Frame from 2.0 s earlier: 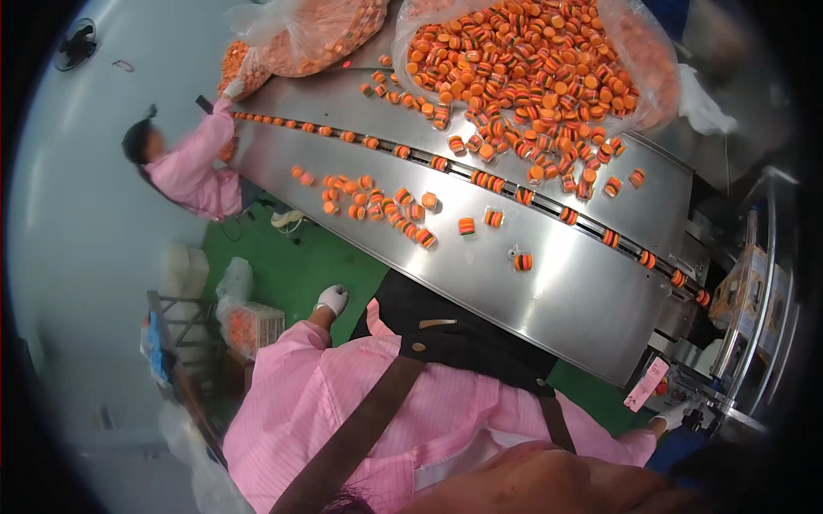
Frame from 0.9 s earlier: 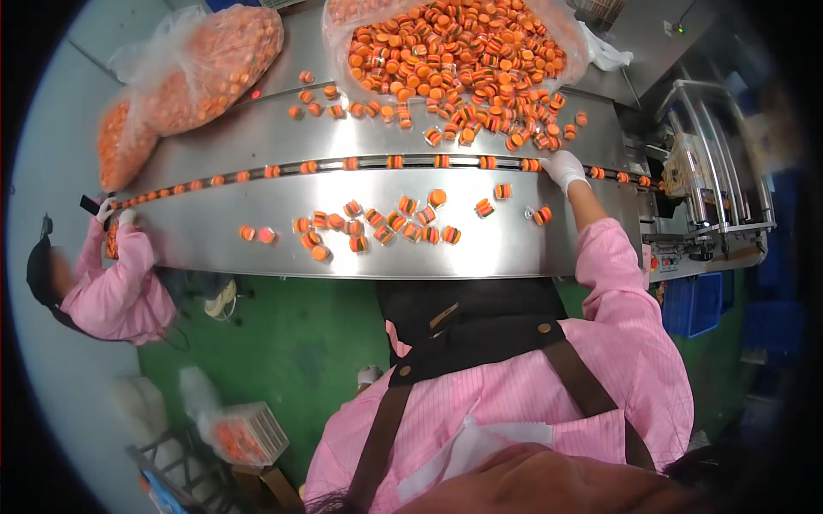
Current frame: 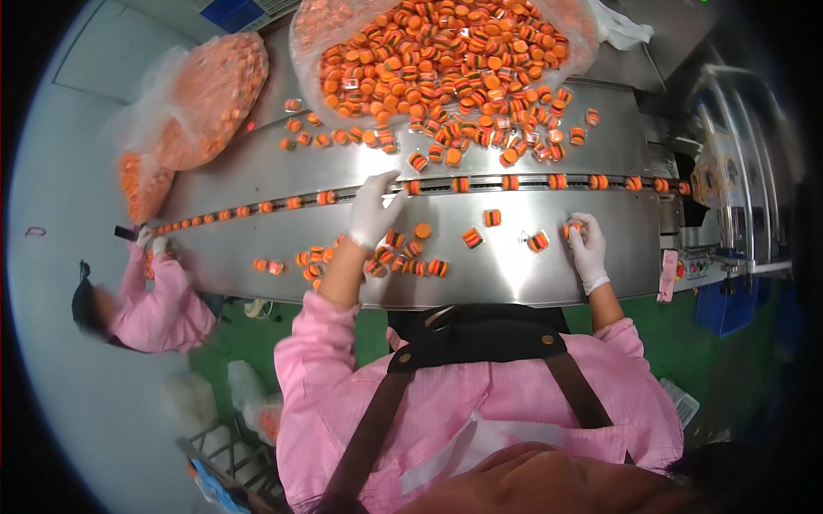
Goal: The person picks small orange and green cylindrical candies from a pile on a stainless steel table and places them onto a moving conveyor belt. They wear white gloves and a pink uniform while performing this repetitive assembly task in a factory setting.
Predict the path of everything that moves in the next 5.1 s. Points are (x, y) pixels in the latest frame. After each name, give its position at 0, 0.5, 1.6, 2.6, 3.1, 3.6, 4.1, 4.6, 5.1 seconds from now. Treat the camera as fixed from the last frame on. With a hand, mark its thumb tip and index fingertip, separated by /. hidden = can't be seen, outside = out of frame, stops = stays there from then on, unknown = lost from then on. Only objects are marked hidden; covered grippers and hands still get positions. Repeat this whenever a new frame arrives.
orange striped burger candy: (418, 162) (417, 161) (395, 177) hidden hidden hidden hidden hidden hidden
orange striped burger candy: (435, 153) (435, 153) (435, 153) (440, 149) (426, 219) hidden hidden hidden hidden
orange striped burger candy: hidden hidden hidden hidden (442, 141) (451, 135) (459, 129) (375, 196) (411, 218)
left hand: (403, 196)/(394, 176) (419, 165)/(405, 149) (407, 180)/(386, 180) (449, 156)/(422, 142) (440, 223)/(411, 208) (477, 152)/(456, 135) (467, 143)/(454, 136) (378, 198)/(375, 187) (425, 218)/(416, 202)

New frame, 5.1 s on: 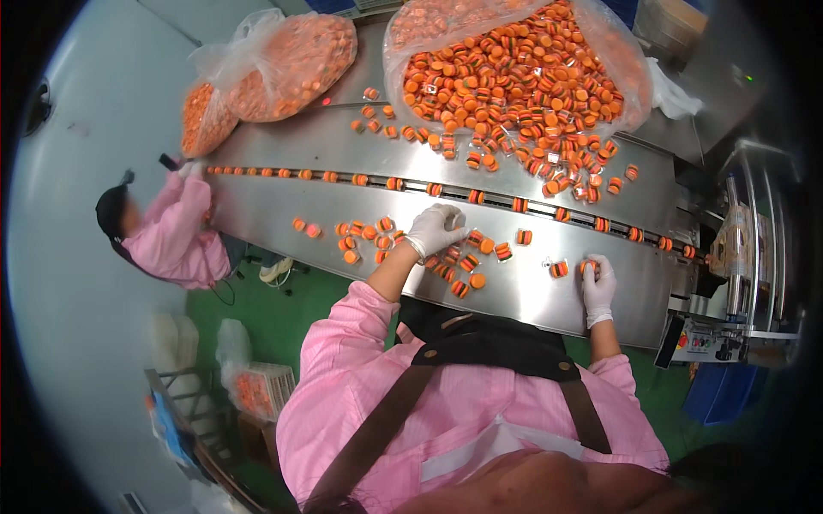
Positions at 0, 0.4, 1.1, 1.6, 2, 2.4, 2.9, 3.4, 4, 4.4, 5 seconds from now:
orange striped burger candy: hidden (556, 186) (522, 191) (448, 194) (407, 194) (421, 202) (403, 200) (425, 218) hidden hidden hidden
orange striped burger candy: hidden hidden hidden (490, 163) (490, 163) (490, 163) (490, 163) (490, 163) (491, 163) (486, 165) (484, 199)
left hand: (464, 225)/(460, 209) (545, 202)/(558, 179) (528, 173)/(530, 173) (439, 185)/(453, 182) (410, 199)/(411, 181) (413, 206)/(418, 190) (396, 202)/(400, 191) (426, 215)/(421, 209) (500, 174)/(487, 147) (495, 173)/(485, 166) (486, 223)/(486, 202)

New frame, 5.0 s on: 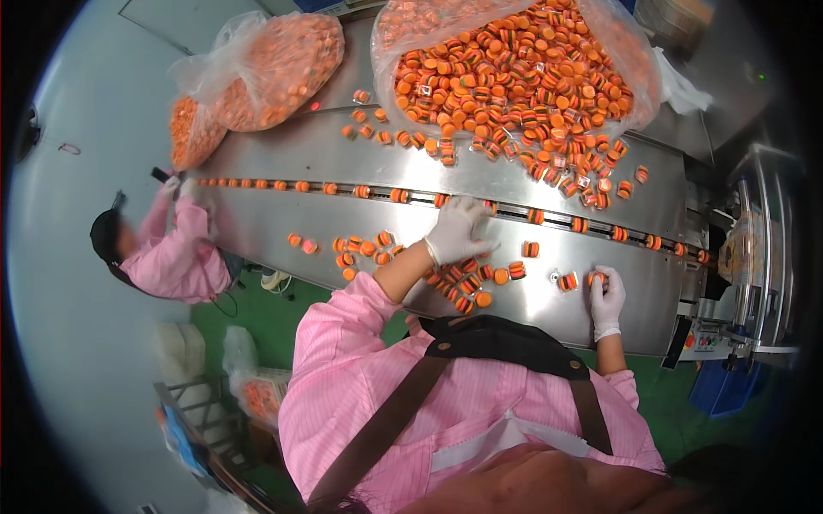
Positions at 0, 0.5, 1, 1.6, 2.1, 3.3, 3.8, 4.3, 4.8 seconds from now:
orange striped burger candy: (486, 211) (483, 257) stops
orange striped burger candy: hidden (510, 150) (496, 185) (475, 232) (479, 247) stops
orange striped burger candy: hidden (445, 147) (445, 147) (445, 147) (428, 144) (433, 244) (433, 244) (433, 244) hidden
orange striped burger candy: hidden hidden hidden (446, 158) (446, 158) hidden (448, 151) (449, 221) (453, 243)
left hand: (488, 233)/(488, 211) (503, 175)/(497, 157) (495, 173)/(498, 161) (478, 237)/(480, 229) (435, 148)/(421, 147) (462, 166)/(431, 150) (450, 158)/(445, 152) (451, 240)/(446, 224) (456, 134)/(437, 117)

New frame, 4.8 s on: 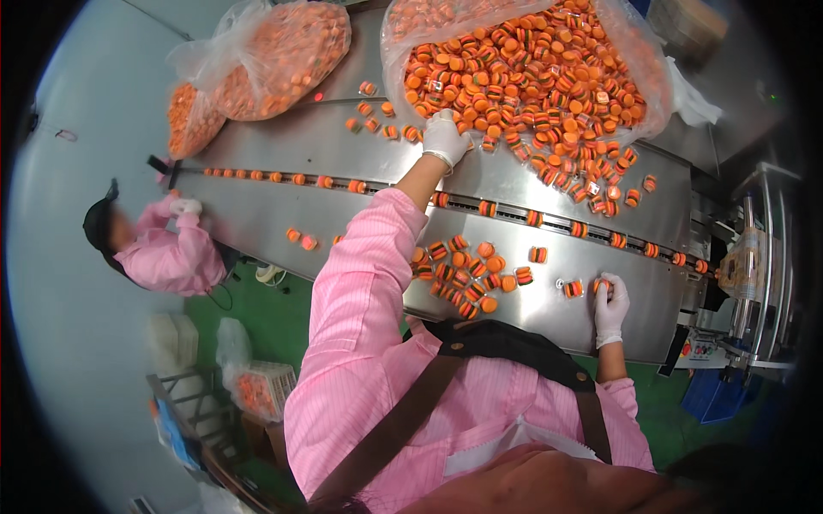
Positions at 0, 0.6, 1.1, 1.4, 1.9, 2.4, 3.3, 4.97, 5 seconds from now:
orange striped burger candy: (465, 140) (466, 222) (477, 247) stops
orange striped burger candy: hidden (463, 144) (463, 144) (465, 147) (467, 152) (449, 224) (457, 229) stops
left hand: (466, 132)/(447, 114) (475, 226)/(460, 209) (484, 216)/(469, 196) (478, 164)/(468, 141) (469, 157)/(470, 147) (455, 224)/(457, 221) stops
right hand: (601, 283)/(602, 277) (601, 284)/(602, 277) (601, 283)/(601, 276) (601, 283)/(602, 276) (600, 283)/(601, 277) (593, 287)/(597, 275) (537, 79)/(541, 62) (600, 100)/(586, 83) (602, 102)/(588, 86)

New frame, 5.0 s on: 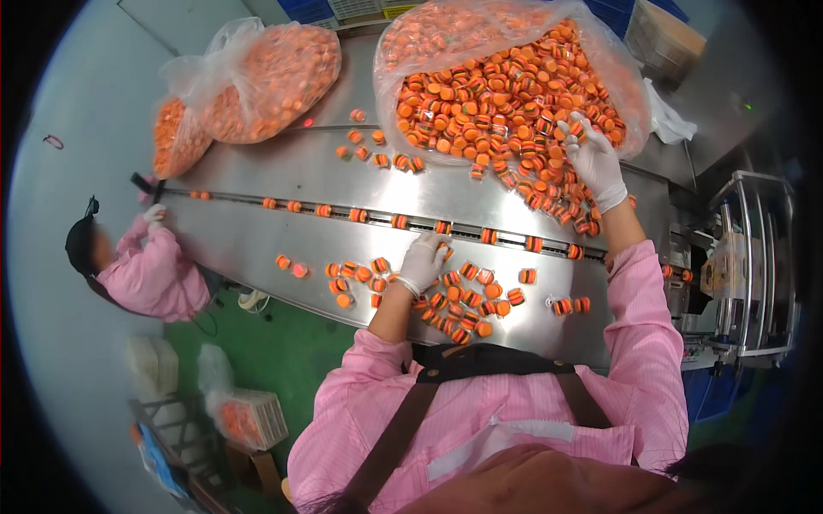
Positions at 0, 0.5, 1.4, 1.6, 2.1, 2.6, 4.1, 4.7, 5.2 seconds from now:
orange striped burger candy: (446, 253) (445, 250) (446, 254) (445, 256) (449, 254) (450, 253) (468, 265) (428, 220) (407, 221)
orange striped burger candy: (575, 128) (541, 250) (549, 289) stops
orange striped burger candy: (527, 276) (527, 276) (527, 276) (527, 276) (527, 276) (527, 276) (527, 276) (520, 274) (541, 243)
left hand: (442, 249)/(446, 241) (444, 248)/(446, 241) (443, 250)/(446, 242) (443, 253)/(446, 245) (450, 253)/(450, 244) (454, 258)/(456, 248) (467, 268)/(479, 252) (427, 220)/(429, 216) (403, 221)/(406, 204)
right hand: (586, 128)/(572, 113) (537, 254)/(532, 247) (564, 96)/(553, 77) (553, 73)/(543, 61) (556, 69)/(549, 62) (570, 69)/(563, 57) (529, 242)/(538, 230) (520, 282)/(516, 268) (540, 249)/(545, 237)

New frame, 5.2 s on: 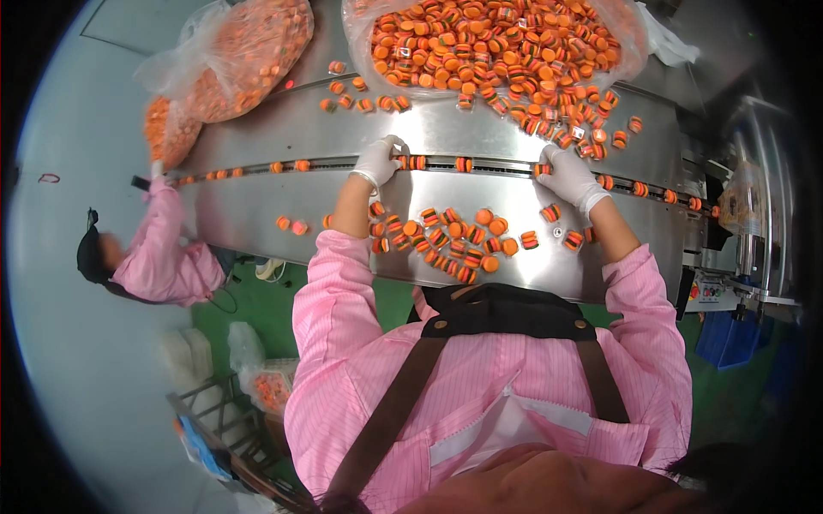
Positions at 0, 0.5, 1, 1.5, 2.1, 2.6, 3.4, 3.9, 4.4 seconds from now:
orange striped burger candy: (484, 217) (483, 210) (440, 162) hidden hidden hidden hidden hidden hidden
orange striped burger candy: (498, 226) (498, 226) (498, 226) (498, 215) (395, 156) hidden hidden hidden hidden
orange and green burger candy: hidden hidden hidden hidden hidden hidden (435, 114) (402, 149) (397, 143)
left hand: (397, 163)/(398, 146) (489, 214)/(482, 200) (445, 168)/(446, 162) (509, 216)/(490, 206) (390, 152)/(394, 149) (461, 116)/(471, 99) (439, 122)/(438, 114) (396, 149)/(399, 147) (392, 145)/(392, 143)
right hand: (543, 177)/(548, 164) (554, 211)/(546, 193) (541, 220)/(544, 207) (533, 218)/(543, 205) (533, 219)/(542, 206) stops

